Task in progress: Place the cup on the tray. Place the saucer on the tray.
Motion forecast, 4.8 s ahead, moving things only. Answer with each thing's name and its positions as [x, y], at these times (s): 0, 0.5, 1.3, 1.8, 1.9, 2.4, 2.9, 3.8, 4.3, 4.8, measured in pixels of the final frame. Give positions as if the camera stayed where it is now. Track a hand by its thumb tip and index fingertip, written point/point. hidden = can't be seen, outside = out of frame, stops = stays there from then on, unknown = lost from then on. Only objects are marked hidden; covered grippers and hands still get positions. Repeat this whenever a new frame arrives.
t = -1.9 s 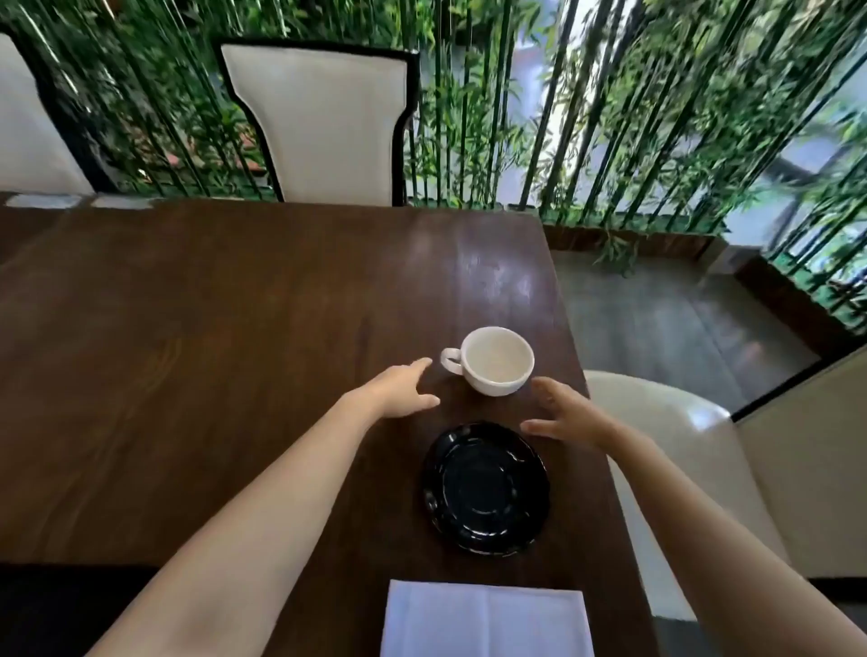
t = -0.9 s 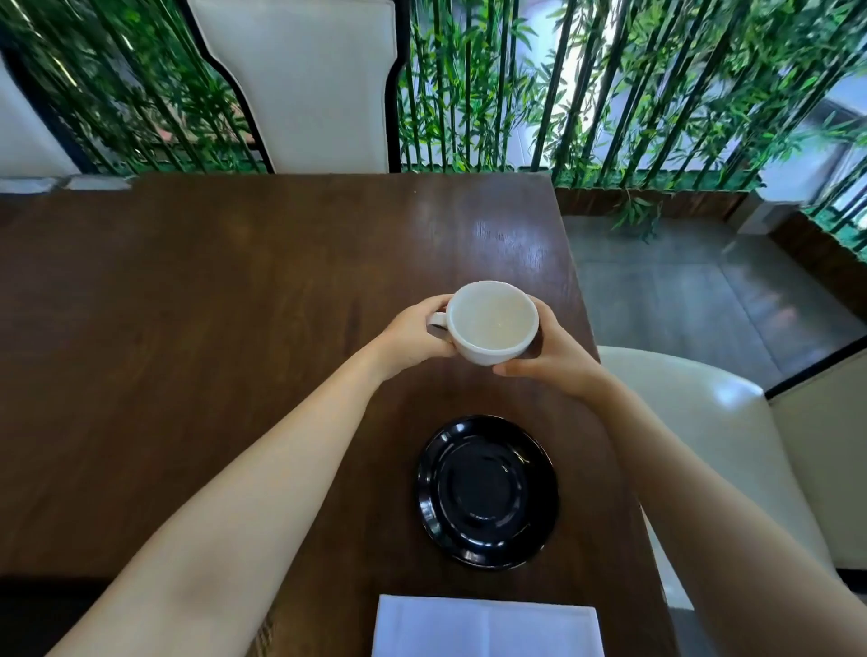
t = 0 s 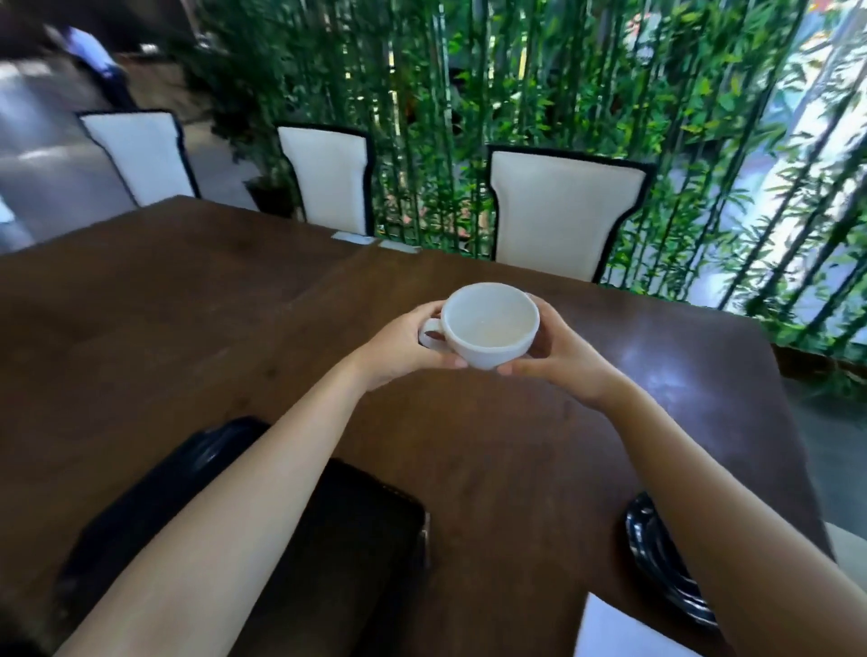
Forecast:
white cup: [489, 325] [273, 377] [245, 461] [246, 463] [247, 462] [233, 466] stops
black saucer: [664, 558] [664, 558] [664, 558] [664, 558] [664, 558] [664, 558] [664, 558] [664, 558] [664, 558] [685, 552]
left hand: [468, 363]/[463, 306] [256, 416]/[258, 365] [237, 499]/[223, 453] [241, 498]/[223, 454] [236, 501]/[218, 453] [178, 491]/[180, 447] [172, 415]/[181, 379] [550, 411]/[545, 383] [668, 488]/[658, 457] [653, 533]/[649, 487]
right hand: [500, 376]/[507, 301] [287, 420]/[292, 350] [262, 497]/[260, 438] [265, 496]/[266, 439] [267, 497]/[267, 441] [296, 469]/[301, 416] [298, 420]/[303, 363] [676, 473]/[673, 422] [801, 570]/[796, 531] [736, 586]/[737, 546]

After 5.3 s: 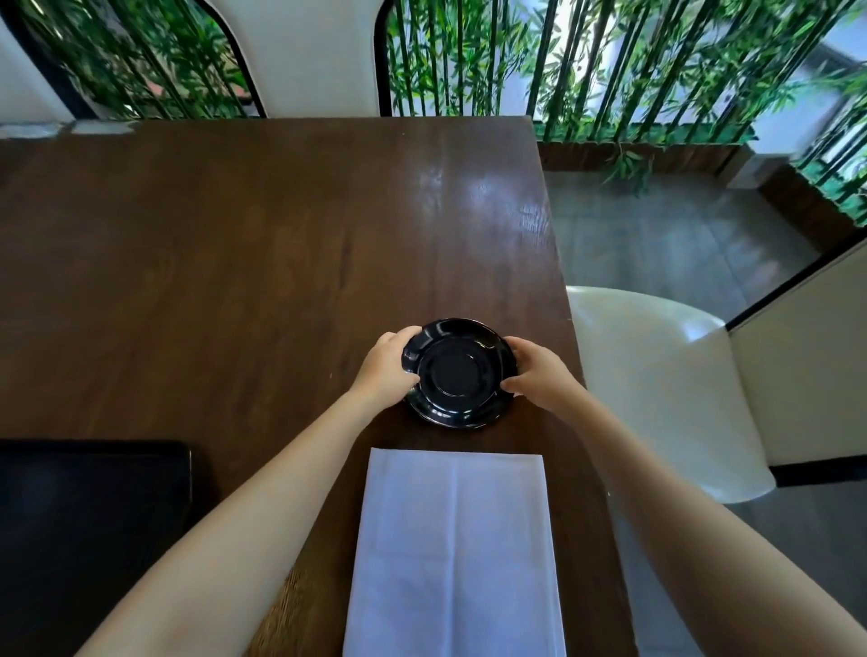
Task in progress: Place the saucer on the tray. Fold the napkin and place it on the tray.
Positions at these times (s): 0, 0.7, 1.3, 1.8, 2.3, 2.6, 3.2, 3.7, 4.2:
black saucer: [458, 373] [287, 369] outside outside outside outside outside outside outside
left hand: [416, 372]/[421, 327] [221, 390]/[207, 319] outside outside outside outside outside outside outside
right hand: [505, 389]/[491, 349] [352, 385]/[321, 321] outside outside outside outside outside outside [9, 594]/[31, 516]

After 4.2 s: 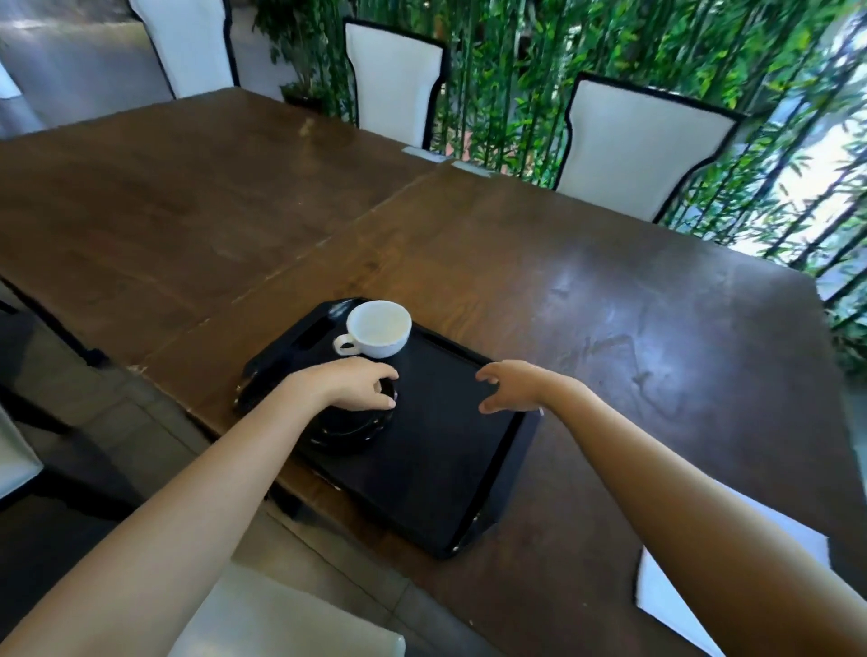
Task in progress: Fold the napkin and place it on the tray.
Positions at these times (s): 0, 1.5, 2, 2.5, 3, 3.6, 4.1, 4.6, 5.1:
white cloth napkin: [691, 582] [729, 557] [723, 531] [739, 526] [758, 529] [785, 523] [751, 513] stops
left hand: [396, 399]/[398, 372] [744, 543]/[736, 500] [730, 522]/[759, 493] [698, 584]/[699, 551] [641, 540]/[662, 542] [699, 476]/[702, 475] [704, 441]/[706, 444] [732, 483]/[739, 464] [718, 482]/[716, 449]
right hand: [477, 405]/[476, 371] [801, 576]/[797, 530] [820, 656]/[817, 607] outside [824, 652]/[813, 642] outside/[860, 568] [855, 548]/[840, 549] [839, 557]/[825, 538] [724, 496]/[734, 467]

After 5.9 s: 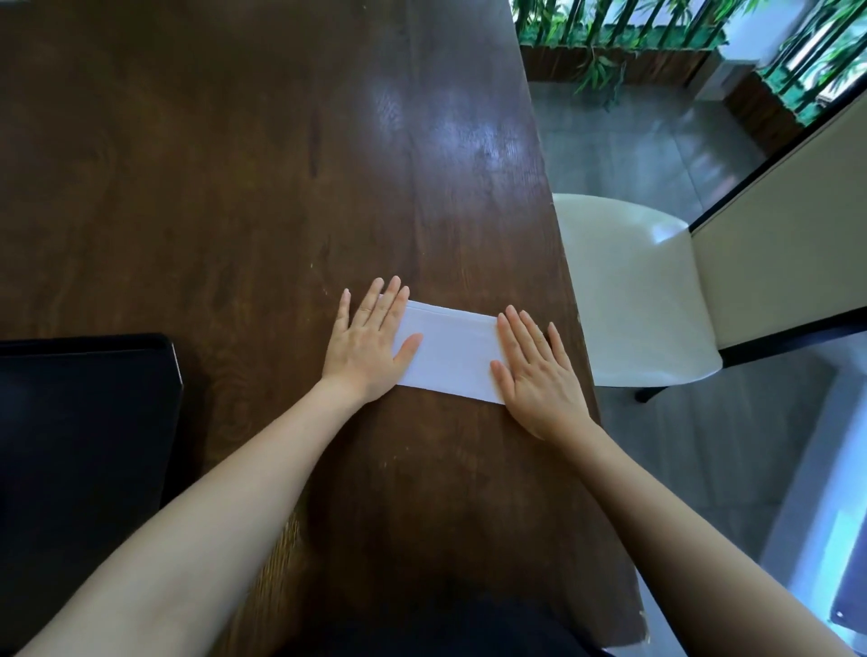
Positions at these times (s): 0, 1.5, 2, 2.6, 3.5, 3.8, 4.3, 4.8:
white cloth napkin: [451, 352] [424, 401] [422, 392] [422, 350] [420, 356] [420, 355] [425, 362] [430, 338]
left hand: [417, 332]/[400, 286] [418, 490]/[422, 482] [409, 450]/[420, 435] [376, 315]/[384, 307] [408, 335]/[399, 301] [409, 339]/[401, 301] [425, 314]/[411, 308] [434, 279]/[421, 303]
right hand: [496, 358]/[503, 314] [489, 478]/[479, 469] [475, 456]/[472, 444] [449, 305]/[442, 305] [424, 345]/[422, 302] [427, 352]/[427, 305] [442, 351]/[436, 303] [446, 327]/[453, 318]

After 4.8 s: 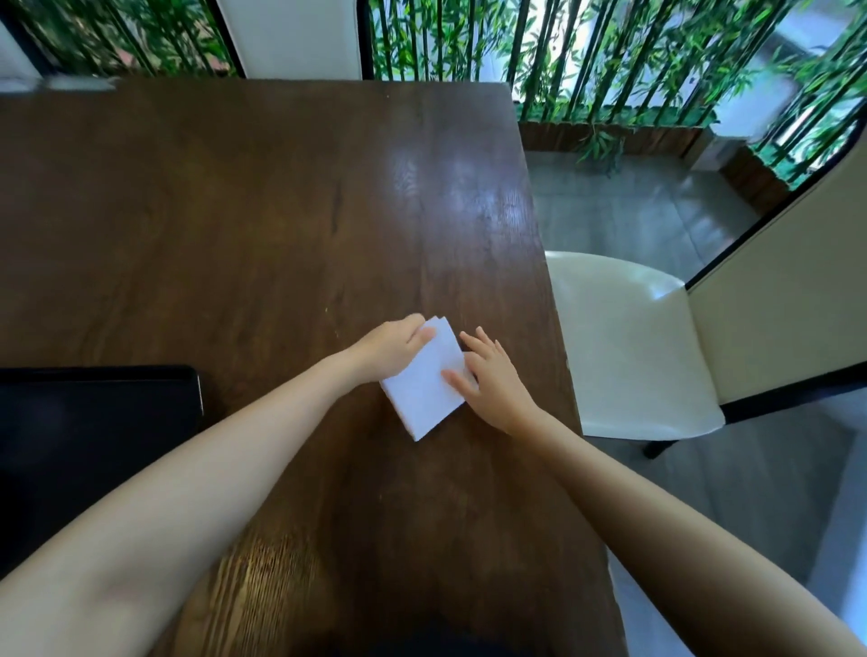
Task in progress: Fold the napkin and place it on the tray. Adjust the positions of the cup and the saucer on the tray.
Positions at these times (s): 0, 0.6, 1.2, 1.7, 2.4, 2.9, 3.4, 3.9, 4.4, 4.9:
white cloth napkin: [428, 378] [397, 246] [301, 220] outside [54, 483] [75, 485] [68, 491] [39, 503] stops
left hand: [433, 325]/[420, 345] [341, 180]/[353, 226] [178, 118]/[200, 171] outside [24, 529]/[28, 514] [12, 558]/outside [48, 551]/[31, 507] outside outside outside
right hand: [443, 368]/[451, 361] [457, 206]/[443, 253] [381, 136]/[386, 224] [27, 236]/[89, 300] [53, 450]/[73, 419] [77, 508]/[100, 410] [82, 546]/[100, 433] [15, 521]/[55, 417] outside outside

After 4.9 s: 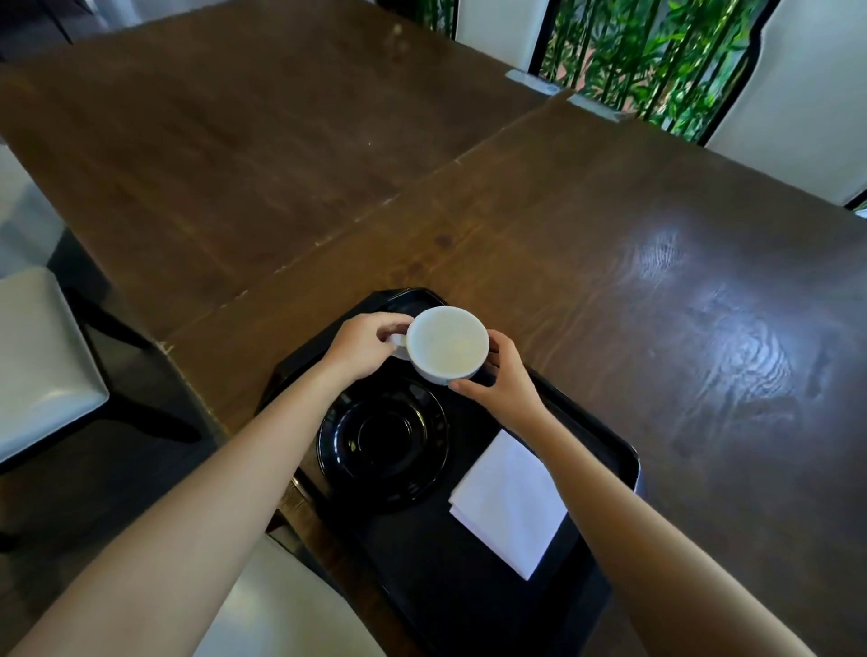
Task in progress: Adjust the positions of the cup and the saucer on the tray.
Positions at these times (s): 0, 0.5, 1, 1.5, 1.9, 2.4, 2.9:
white cup: [447, 344] [454, 348] [465, 352] stops
left hand: [401, 339]/[419, 322] [410, 330]/[415, 310] [426, 326]/[431, 307] [354, 396]/[361, 368] [332, 403]/[354, 368] [350, 425]/[347, 378] [351, 433]/[351, 382]
right hand: [447, 383]/[477, 333] [448, 389]/[484, 335] [452, 392]/[495, 344] [429, 468]/[477, 403] [406, 488]/[447, 419] [468, 504]/[518, 446] [468, 508]/[521, 453]

